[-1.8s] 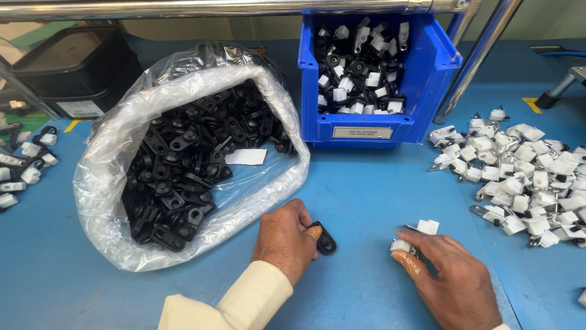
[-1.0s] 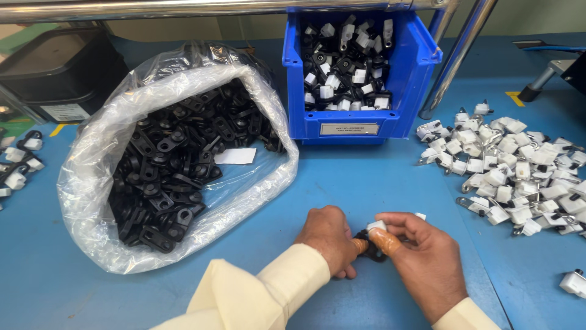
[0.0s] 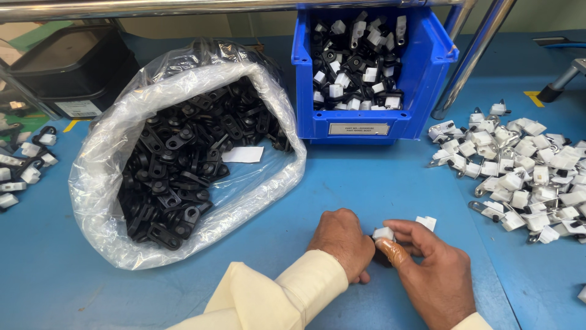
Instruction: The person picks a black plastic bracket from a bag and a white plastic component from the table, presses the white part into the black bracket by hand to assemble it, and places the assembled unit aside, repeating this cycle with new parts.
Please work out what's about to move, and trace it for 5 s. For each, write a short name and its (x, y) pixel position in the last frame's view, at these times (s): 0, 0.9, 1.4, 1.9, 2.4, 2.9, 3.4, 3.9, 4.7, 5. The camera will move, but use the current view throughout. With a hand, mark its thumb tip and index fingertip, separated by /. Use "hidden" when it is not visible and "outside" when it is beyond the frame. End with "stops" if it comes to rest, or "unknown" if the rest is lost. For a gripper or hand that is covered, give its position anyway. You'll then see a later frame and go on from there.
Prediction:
black plastic bracket: (379, 254) (374, 244) (372, 239) (385, 246) (387, 249) (382, 245) (379, 238) (380, 246) (365, 246) (358, 246)
white plastic component with metal tab: (383, 236) (379, 238) (380, 233) (385, 229) (388, 231) (386, 230) (387, 236) (383, 238) (367, 240) (361, 240)
left hand: (364, 239)/(363, 250) (370, 241)/(361, 238) (368, 255)/(367, 255) (387, 238)/(376, 251) (377, 235)/(376, 251) (385, 246)/(378, 230) (389, 246)/(369, 236) (385, 242)/(377, 253) (382, 250)/(367, 255) (367, 257)/(350, 236)
right hand: (381, 244)/(389, 225) (378, 248)/(377, 222) (384, 239)/(378, 223) (387, 233)/(378, 220) (387, 236)/(381, 221) (383, 231)/(380, 225) (387, 227)/(384, 230) (383, 226)/(384, 235) (367, 235)/(368, 232) (383, 231)/(378, 247)

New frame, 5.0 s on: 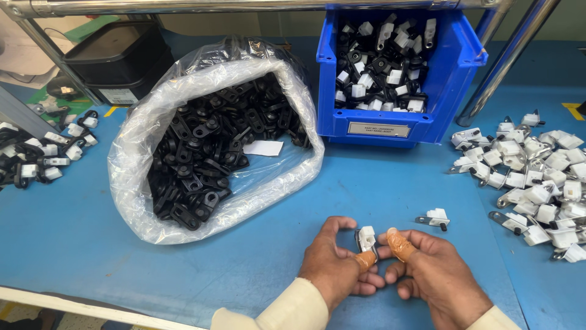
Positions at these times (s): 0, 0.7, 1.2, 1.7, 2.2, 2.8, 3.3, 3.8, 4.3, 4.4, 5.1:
black plastic bracket: (363, 244) (368, 260) (368, 264) (374, 262) (386, 264) (380, 247) (375, 244) (374, 238) (381, 245) (379, 248) (386, 248)
white plastic component with metal tab: (367, 238) (372, 253) (372, 256) (376, 254) (387, 256) (384, 240) (376, 239) (375, 233) (376, 245) (374, 247) (389, 252)
left hand: (372, 255)/(356, 233) (374, 270)/(367, 247) (374, 277)/(367, 250) (381, 278)/(374, 245) (388, 277)/(382, 248) (390, 261)/(379, 235) (383, 256)/(370, 236) (383, 250)/(367, 232) (383, 249)/(368, 235) (380, 250)/(376, 238) (394, 256)/(380, 252)
right hand: (390, 232)/(384, 247) (385, 247)/(382, 262) (385, 250)/(383, 271) (390, 261)/(384, 272) (406, 259)/(396, 266) (403, 252)/(393, 271) (398, 249)/(388, 268) (396, 248)/(388, 253) (398, 249)/(398, 257) (398, 251)/(395, 257) (409, 241)/(400, 248)

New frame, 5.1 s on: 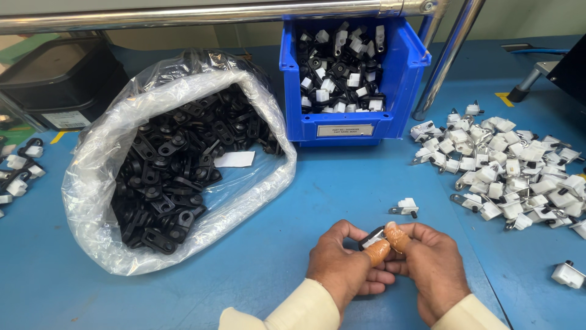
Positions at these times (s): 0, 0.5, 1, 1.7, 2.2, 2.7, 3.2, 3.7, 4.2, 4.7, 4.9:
black plastic bracket: (372, 237) (381, 228) (377, 228) (374, 245) (362, 269) hidden hidden hidden hidden hidden hidden
white plastic component with metal tab: (374, 241) (382, 229) (379, 226) (378, 236) (369, 260) (338, 70) stops
black plastic bracket: hidden hidden hidden hidden hidden hidden hidden (206, 154) (333, 243) (394, 256) (406, 264)
white plastic component with metal tab: (407, 206) (407, 206) (407, 206) (407, 206) (407, 206) (407, 206) (398, 230) (414, 236) (433, 241) (432, 239) (416, 247)
left hand: (380, 242)/(367, 241) (377, 239)/(373, 240) (377, 243)/(371, 236) (372, 269)/(353, 234) (357, 284)/(350, 264) (277, 251)/(279, 246) (193, 190)/(182, 171) (205, 160)/(211, 154) (334, 238)/(327, 232) (387, 243)/(378, 244) (398, 251)/(390, 251)
right hand: (391, 227)/(384, 235) (394, 226)/(385, 239) (391, 232)/(381, 238) (398, 244)/(386, 242) (368, 250)/(364, 255) (406, 191)/(410, 182) (382, 233)/(394, 227) (403, 242)/(410, 222) (426, 249)/(441, 234) (430, 250)/(435, 239) (419, 257)/(423, 246)

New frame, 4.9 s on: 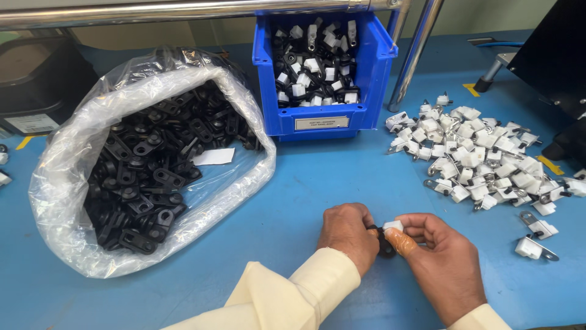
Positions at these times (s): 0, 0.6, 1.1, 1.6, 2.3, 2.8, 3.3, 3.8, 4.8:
black plastic bracket: (383, 242) (384, 245) (372, 234) (376, 232) (381, 228) (379, 232) (375, 228) (376, 227) (370, 218)
white plastic component with metal tab: (393, 227) (389, 229) (381, 234) (380, 226) (378, 217) (380, 216) (377, 214) (380, 222) (372, 214)
left hand: (375, 231)/(367, 231) (371, 238)/(359, 247) (365, 232)/(364, 242) (370, 234)/(360, 225) (369, 235)/(368, 235) (376, 217)/(374, 229) (374, 225)/(359, 220) (377, 228)/(367, 217) (383, 223)/(370, 232)
right hand: (394, 235)/(398, 225) (386, 235)/(396, 221) (383, 243)/(388, 224) (373, 234)/(377, 216) (384, 221)/(378, 209) (380, 216)/(379, 209) (374, 214)/(371, 209) (374, 207)/(379, 214) (374, 207)/(375, 213)

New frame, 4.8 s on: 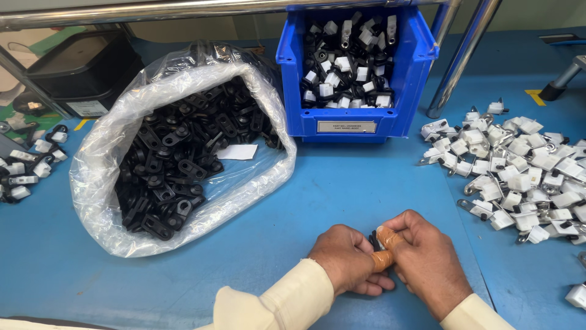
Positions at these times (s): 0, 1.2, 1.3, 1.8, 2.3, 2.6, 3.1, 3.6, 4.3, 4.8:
black plastic bracket: (376, 243) (356, 236) (357, 238) (359, 244) (355, 244) (361, 246) (361, 251) (363, 247) (359, 246) (353, 249)
white plastic component with metal tab: (380, 238) (355, 231) (358, 233) (358, 240) (353, 239) (359, 242) (359, 247) (361, 244) (358, 243) (353, 245)
left hand: (389, 251)/(374, 258) (358, 247)/(354, 225) (363, 248)/(359, 225) (361, 254)/(355, 232) (356, 253)/(353, 232) (362, 260)/(360, 234) (360, 260)/(356, 238) (358, 258)/(355, 235) (361, 258)/(349, 236) (344, 265)/(344, 238)
right hand: (382, 231)/(383, 238) (378, 220)/(373, 243) (373, 222)/(371, 246) (381, 238)/(370, 238) (381, 245)/(375, 251) (378, 250)/(374, 256) (386, 242)/(375, 256) (385, 248)/(378, 257) (376, 250)/(369, 266) (369, 259)/(367, 263)

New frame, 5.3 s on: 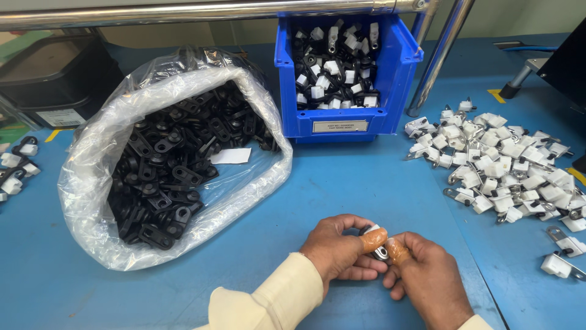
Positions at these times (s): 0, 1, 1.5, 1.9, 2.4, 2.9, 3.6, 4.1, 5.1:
black plastic bracket: (375, 244) (381, 244) (383, 244) (383, 245) (380, 238) (386, 236) (380, 228) (377, 238) (380, 244)
white plastic component with metal tab: (375, 239) (380, 242) (384, 242) (383, 242) (380, 238) (386, 235) (382, 229) (374, 239) (380, 241)
left hand: (381, 234)/(374, 228) (375, 232)/(368, 234) (374, 240)/(367, 236) (378, 232)/(366, 236) (370, 236)/(367, 242) (375, 238)/(373, 241) (374, 226)/(369, 236) (366, 222)/(368, 242) (371, 241)/(369, 246)
right hand: (389, 239)/(385, 253) (410, 223)/(396, 241) (396, 231)/(389, 242) (394, 235)/(389, 244) (414, 222)/(399, 241) (404, 227)/(393, 242) (389, 229)/(382, 235) (385, 234)/(386, 237) (388, 249)/(392, 232)

